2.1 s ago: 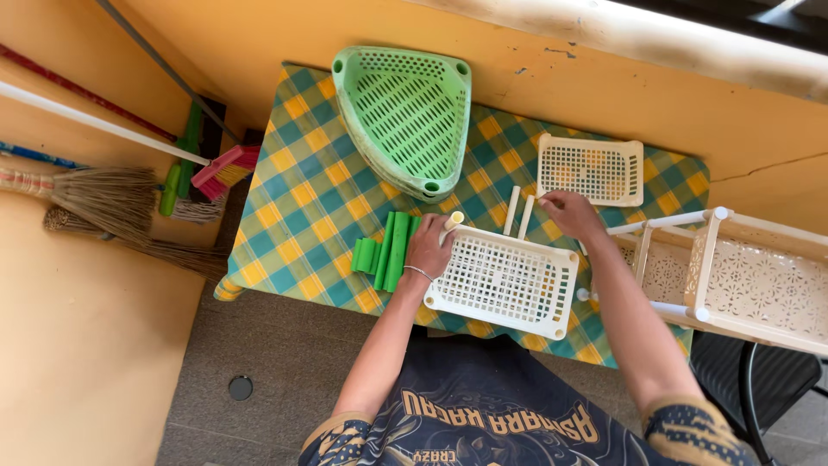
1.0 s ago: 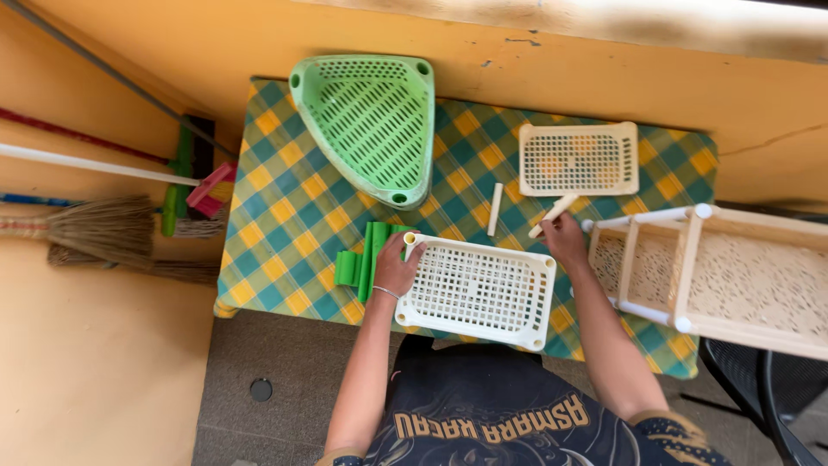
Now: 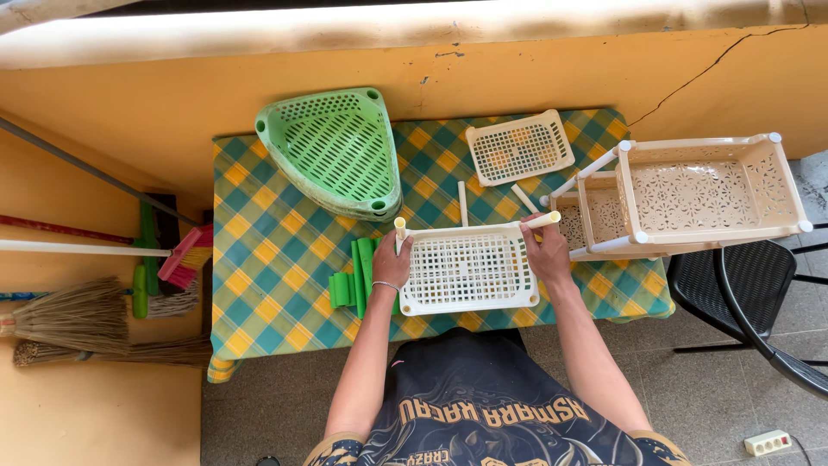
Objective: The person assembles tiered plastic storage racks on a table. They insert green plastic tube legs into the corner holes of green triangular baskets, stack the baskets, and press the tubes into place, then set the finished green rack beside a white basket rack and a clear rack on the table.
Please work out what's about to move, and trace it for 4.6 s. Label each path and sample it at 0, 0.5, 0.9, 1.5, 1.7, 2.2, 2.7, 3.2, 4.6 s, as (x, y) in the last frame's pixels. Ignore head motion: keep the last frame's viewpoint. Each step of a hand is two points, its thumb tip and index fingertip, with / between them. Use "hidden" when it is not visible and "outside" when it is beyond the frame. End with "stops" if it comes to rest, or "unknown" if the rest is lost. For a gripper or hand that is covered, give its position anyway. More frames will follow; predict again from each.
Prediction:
white plastic tube: (525, 199) (525, 199) (525, 199) (525, 199) (525, 199) (525, 199) (525, 199) (525, 199) (543, 265)
left hand: (411, 237)/(402, 231) (412, 232)/(404, 225) (413, 229)/(404, 222) (414, 231)/(406, 223) (414, 233)/(406, 226) (413, 231)/(405, 223) (409, 246)/(403, 241) (396, 267)/(390, 260) (396, 296)/(406, 300)
right hand: (523, 225)/(528, 221) (526, 214)/(534, 209) (522, 216)/(530, 208) (523, 216)/(525, 211) (520, 220)/(523, 215) (518, 219)/(523, 214) (556, 221)/(539, 222) (496, 237)/(497, 223) (542, 266)/(549, 251)

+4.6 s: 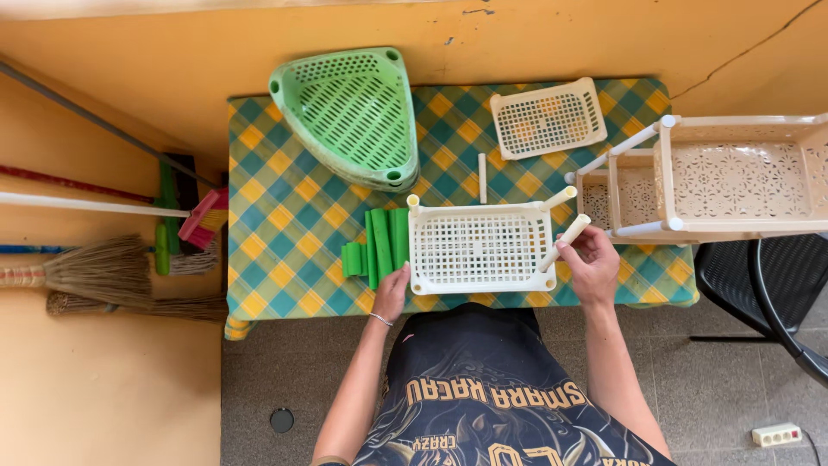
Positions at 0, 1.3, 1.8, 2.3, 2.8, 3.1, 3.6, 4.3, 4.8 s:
white plastic tube: (564, 242) (419, 286) (413, 288) (415, 290) stops
white plastic tube: (483, 179) (483, 179) (483, 179) (483, 179) (483, 179) (483, 179) (483, 179) (492, 185) (557, 219)
left hand: (409, 265)/(419, 270) (419, 253)/(444, 261) (420, 248)/(448, 257) (419, 248)/(448, 267) (422, 251)/(443, 270) (425, 267)/(430, 249) (411, 281)/(417, 278) (393, 296)/(406, 298) (415, 284)/(415, 266)
right hand: (562, 243)/(571, 227) (429, 285)/(431, 276) (425, 289)/(424, 279) (425, 292)/(424, 281) (430, 292)/(425, 278) (546, 225)/(541, 219) (513, 195)/(508, 192) (485, 219)/(486, 214) (535, 240)/(538, 229)

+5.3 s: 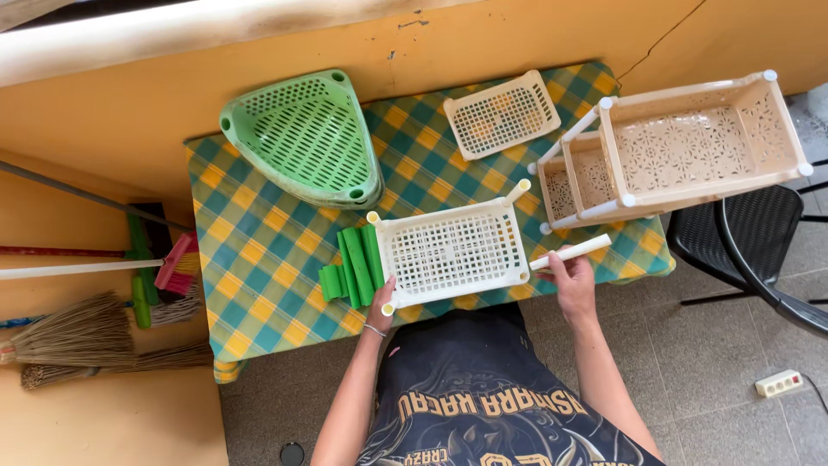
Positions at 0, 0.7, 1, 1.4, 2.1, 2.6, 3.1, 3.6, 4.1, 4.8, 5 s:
white plastic tube: (571, 252) (557, 272) (553, 275) (546, 280) (537, 278) stops
white rectangular lattice basket: (502, 115) (502, 115) (502, 115) (502, 115) (502, 115) (502, 115) (502, 115) (493, 129) (477, 101) (460, 153) (455, 177)
left hand: (399, 278)/(401, 259) (396, 271)/(405, 264) (397, 272)/(405, 267) (400, 279)/(405, 270) (403, 288)/(403, 271) (400, 289)/(405, 281) (392, 304)/(398, 303) (380, 311)/(396, 317) (388, 287)/(401, 297) (424, 240)/(374, 198) (408, 226)/(373, 193)
right hand: (554, 254)/(553, 250) (537, 273)/(541, 263) (534, 277)/(540, 267) (528, 281)/(534, 267) (525, 284)/(530, 270) (547, 271)/(544, 258) (487, 186)/(489, 161) (472, 179)/(477, 166) (513, 125)/(505, 128) (472, 231)/(474, 224) (463, 258)/(467, 238)

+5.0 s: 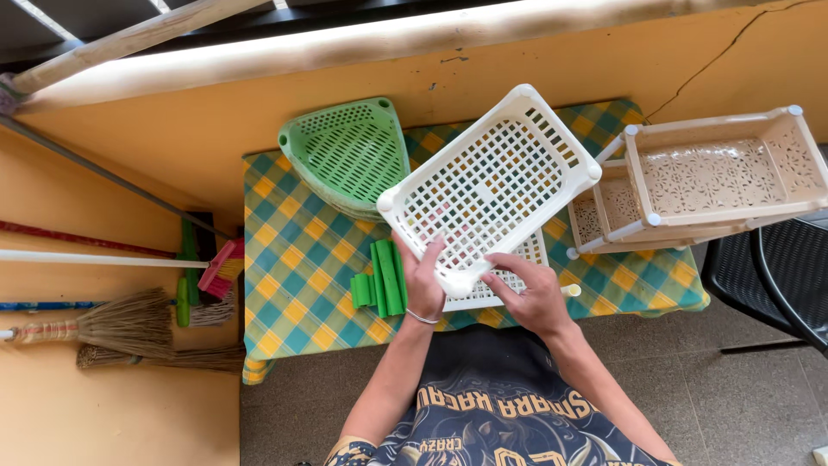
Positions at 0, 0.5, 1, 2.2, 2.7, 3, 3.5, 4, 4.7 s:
white rectangular lattice basket: (489, 189) (501, 232) (494, 245) (494, 254) stops
left hand: (439, 241)/(409, 210) (422, 244)/(418, 215) (422, 267)/(421, 245) (427, 302)/(438, 284) (430, 304)/(438, 287) (430, 305)/(439, 291) (392, 229)/(408, 218) (410, 213)/(428, 220) (387, 218)/(400, 214)
right hand: (490, 276)/(494, 257) (602, 219)/(590, 195) (581, 252)/(577, 224) (596, 277)/(570, 264) (590, 284)/(564, 266) (594, 283)/(566, 267) (577, 198)/(551, 195) (564, 195)/(547, 198) (574, 197)/(552, 191)

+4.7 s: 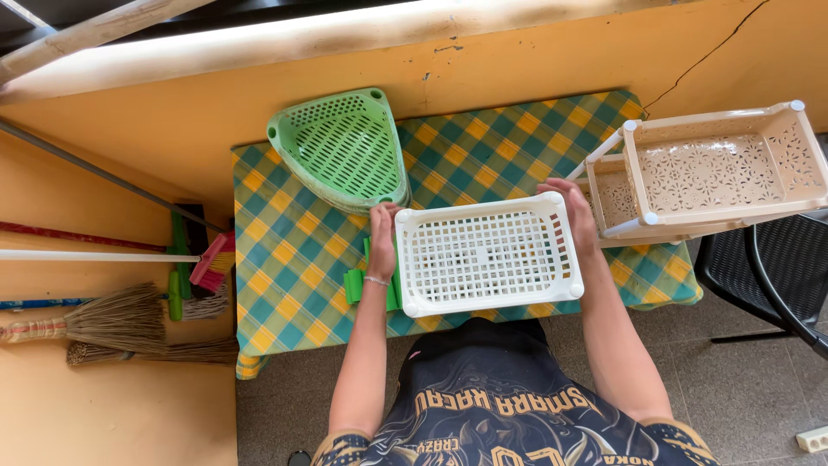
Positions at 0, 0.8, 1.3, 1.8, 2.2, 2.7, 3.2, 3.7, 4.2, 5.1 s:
white lattice basket rack: hidden (490, 239) (478, 174) (468, 165) stops
white rectangular lattice basket: (489, 255) (502, 189) (490, 112) (488, 101) stops
beige translucent tiered rack: (705, 172) (705, 172) (705, 172) (705, 172) (683, 174) (659, 96) (644, 100) (632, 101) stops
left hand: (381, 212)/(394, 208) (434, 242)/(418, 208) (429, 160)/(420, 142) (514, 220)/(504, 208) (647, 251)/(598, 198) (613, 156)/(566, 116) (598, 168)/(559, 128) (502, 284)/(498, 281) (382, 311)/(378, 314) (362, 328)/(361, 332)
right hand: (571, 191)/(550, 184) (572, 230)/(575, 200) (545, 140)/(550, 120) (748, 177)/(771, 162) (768, 197)/(767, 189) (740, 97)/(732, 93) (711, 102)/(708, 96) (642, 211)/(636, 212) (447, 302)/(446, 303) (408, 193)/(418, 199)

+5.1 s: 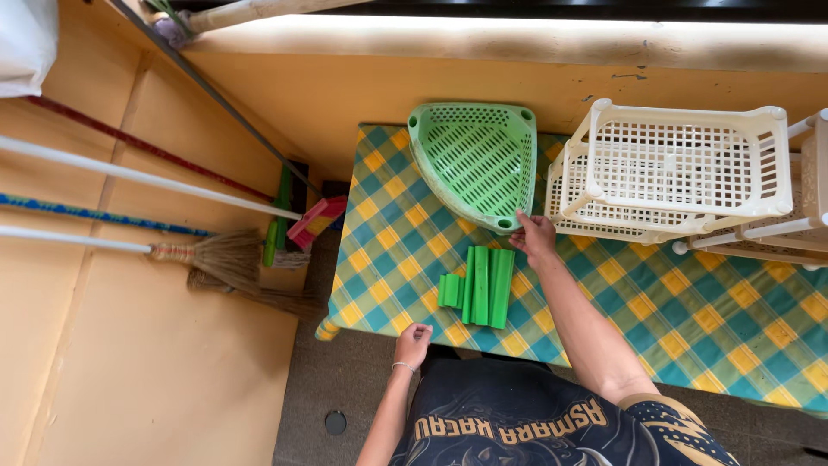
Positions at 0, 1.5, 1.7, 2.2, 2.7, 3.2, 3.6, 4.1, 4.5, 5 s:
green triangular basket: (477, 160) (475, 148) (483, 150) (485, 148) (474, 153) (476, 151) (476, 147) (444, 160) (357, 187) (346, 241)
left hand: (432, 323)/(430, 326) (454, 130)/(440, 108) (461, 132)/(442, 118) (447, 136)/(429, 119) (439, 139)/(426, 127) (443, 140)/(430, 125) (439, 141)/(428, 127) (404, 188)/(396, 187) (444, 281)/(437, 249) (366, 267)/(374, 248)
right hand: (516, 205)/(523, 213) (541, 225)/(551, 220) (538, 233)/(547, 229) (537, 246)/(542, 241) (531, 236)/(540, 238) (534, 138)/(550, 131) (534, 134)/(544, 126) (517, 198)/(518, 155) (442, 211)/(451, 179) (484, 263)/(489, 266)

